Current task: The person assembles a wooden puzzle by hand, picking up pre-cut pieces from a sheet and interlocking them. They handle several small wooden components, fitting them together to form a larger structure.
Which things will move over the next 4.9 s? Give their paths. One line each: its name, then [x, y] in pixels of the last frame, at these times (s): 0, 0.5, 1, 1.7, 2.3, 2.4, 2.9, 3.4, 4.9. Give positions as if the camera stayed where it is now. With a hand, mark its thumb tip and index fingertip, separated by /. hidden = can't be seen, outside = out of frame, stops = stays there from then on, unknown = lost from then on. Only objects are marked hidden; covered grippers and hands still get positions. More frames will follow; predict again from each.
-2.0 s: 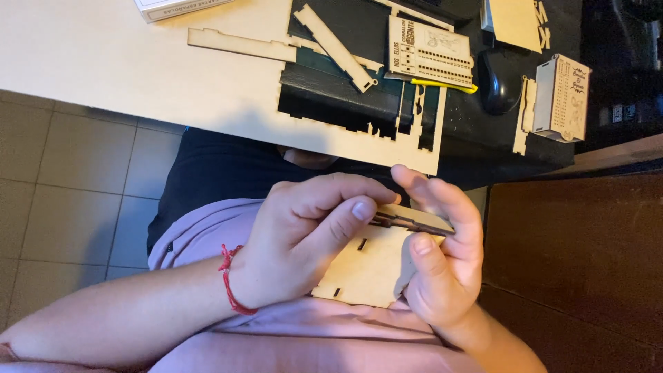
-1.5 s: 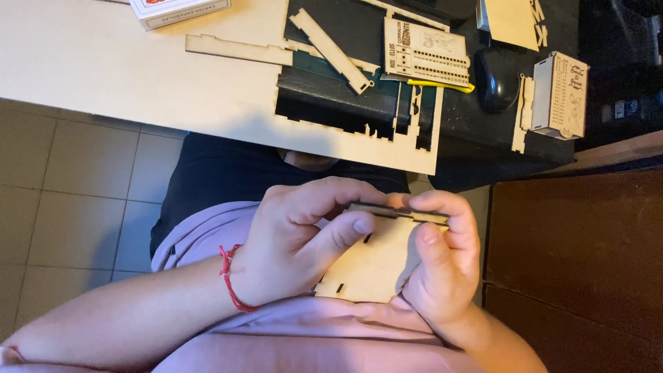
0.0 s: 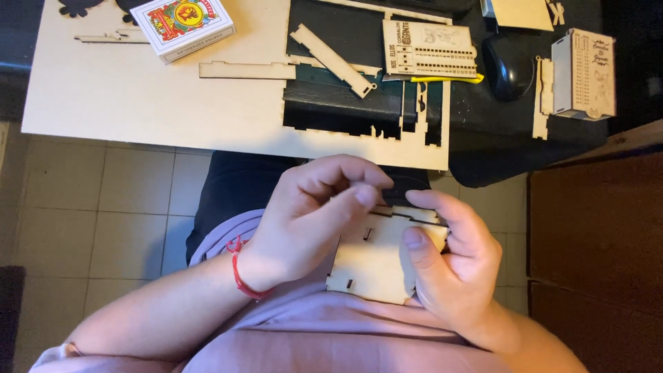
plain wooden panel with two slots: [381, 257] [381, 258] [380, 258] [382, 258] [380, 257] [379, 257] [379, 257] [379, 247] [401, 219]
short notched wooden strip: [399, 212] [399, 216] [395, 214] [393, 212] [392, 213] [391, 213] [391, 212] [391, 192] [304, 44]
left hand: [374, 193]/[382, 191] [368, 226]/[392, 212] [373, 222]/[388, 212] [378, 220]/[387, 215] [376, 221]/[386, 214] [376, 222]/[386, 214] [375, 222]/[387, 216] [348, 189]/[373, 188] [355, 166]/[368, 157]
right hand: [411, 231]/[416, 198] [409, 236]/[426, 174] [402, 231]/[407, 197] [405, 231]/[408, 198] [402, 230]/[406, 202] [402, 230]/[406, 202] [403, 231]/[407, 201] [398, 233]/[419, 166] [418, 234]/[412, 235]

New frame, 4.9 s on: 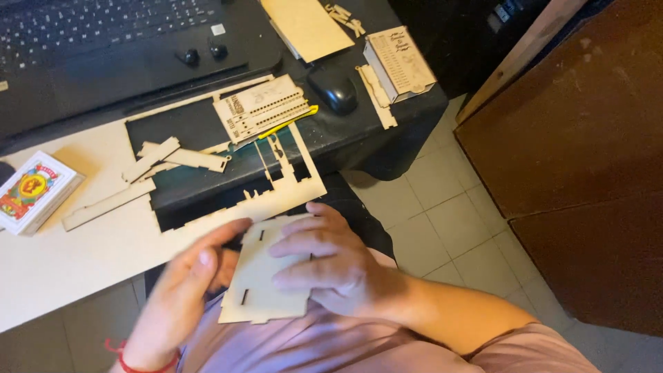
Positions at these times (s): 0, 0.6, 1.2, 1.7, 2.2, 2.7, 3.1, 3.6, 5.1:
plain wooden panel with two slots: [267, 271] [270, 262] [261, 242] [267, 232] [271, 222] [242, 242] [253, 250] [254, 246] [150, 160]
left hand: [210, 248]/[245, 222] [259, 269]/[271, 241] [254, 259]/[254, 247] [245, 251]/[248, 246] [256, 264]/[252, 235] [226, 254]/[224, 248] [230, 262]/[232, 260] [219, 254]/[225, 246] [112, 194]/[99, 162]
right hand: [294, 273]/[279, 282] [285, 276]/[279, 286] [306, 244]/[294, 211] [297, 242]/[290, 215] [287, 248]/[289, 230] [286, 254]/[291, 260] [298, 239]/[298, 250] [302, 233]/[301, 246] [272, 131]/[257, 103]

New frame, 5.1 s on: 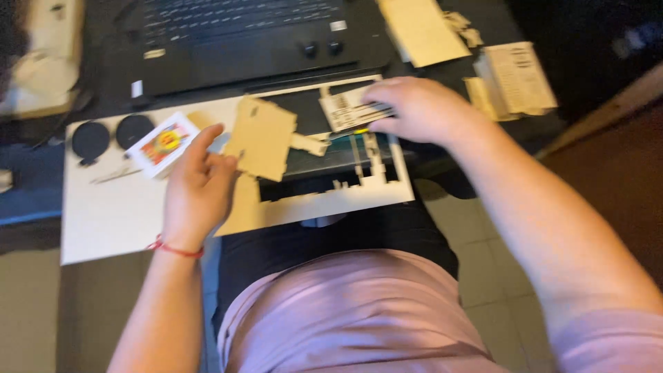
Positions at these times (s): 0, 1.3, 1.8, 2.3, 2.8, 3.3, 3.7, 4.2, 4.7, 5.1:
engraved wooden scoreboard panel: [354, 106] [621, 164] [506, 150] [512, 152] [499, 217] [416, 200] [384, 241] [381, 232] [384, 226] [387, 225]
long wooden strip with hinge ring: [478, 97] [478, 97] [478, 97] [483, 115] [441, 190] [352, 215] [353, 243] [356, 251] stops
left hand: [229, 162]/[223, 132] [171, 155]/[190, 125] [202, 170]/[216, 146] [229, 185]/[244, 166] [328, 211]/[330, 169] [351, 216]/[344, 223] [353, 224]/[358, 229] [355, 240]/[357, 243] stops
right hand: [371, 130]/[361, 101] [644, 160]/[599, 163] [522, 136]/[500, 134] [528, 145]/[507, 140] [508, 194]/[491, 214] [422, 206]/[400, 180] [401, 238]/[350, 195] [396, 238]/[384, 160] [384, 245]/[398, 153] [391, 242]/[406, 153]

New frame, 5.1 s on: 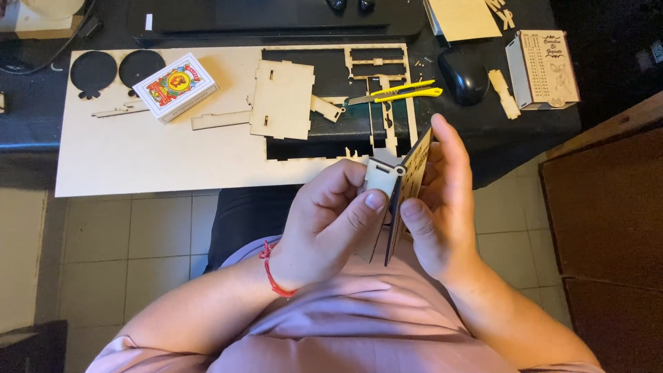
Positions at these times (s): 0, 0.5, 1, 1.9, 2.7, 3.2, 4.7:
engraved wooden scoreboard panel: [410, 189] [398, 192] [390, 183] [390, 203] [463, 113] [419, 205] [401, 238]
long wooden strip with hinge ring: [376, 207] [344, 189] [343, 185] [339, 159] [348, 207] [343, 210] [347, 222]
left hand: [377, 197]/[374, 201] [342, 161]/[352, 174] [339, 153]/[362, 153] [332, 158]/[365, 141] [354, 177]/[380, 183] [351, 176]/[371, 193] [360, 203]/[385, 200]
right hand: [412, 206]/[436, 121] [445, 186]/[460, 127] [434, 180]/[459, 124] [438, 194]/[444, 131] [457, 148]/[449, 176] [430, 173]/[435, 155] [419, 212]/[450, 196]

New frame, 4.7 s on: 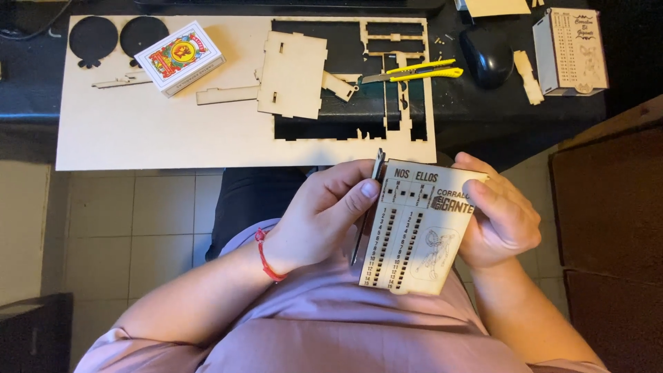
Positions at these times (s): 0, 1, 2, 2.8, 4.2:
plain wooden panel with two slots: [292, 76] [292, 76] [300, 56] [397, 151] [387, 174]
engraved wooden scoreboard panel: [420, 226] [431, 124] [392, 67] stops
long wooden strip with hinge ring: [367, 207] [305, 136] [237, 50] [287, 123] [331, 161]
left hand: [376, 188]/[402, 185] [321, 142]/[318, 111] [273, 63]/[264, 49] [309, 125]/[332, 81] [327, 142]/[350, 114]
right hand: [435, 199]/[471, 183] [461, 109]/[480, 82] [440, 91]/[433, 45] [394, 185]/[393, 157] [390, 209]/[392, 188]

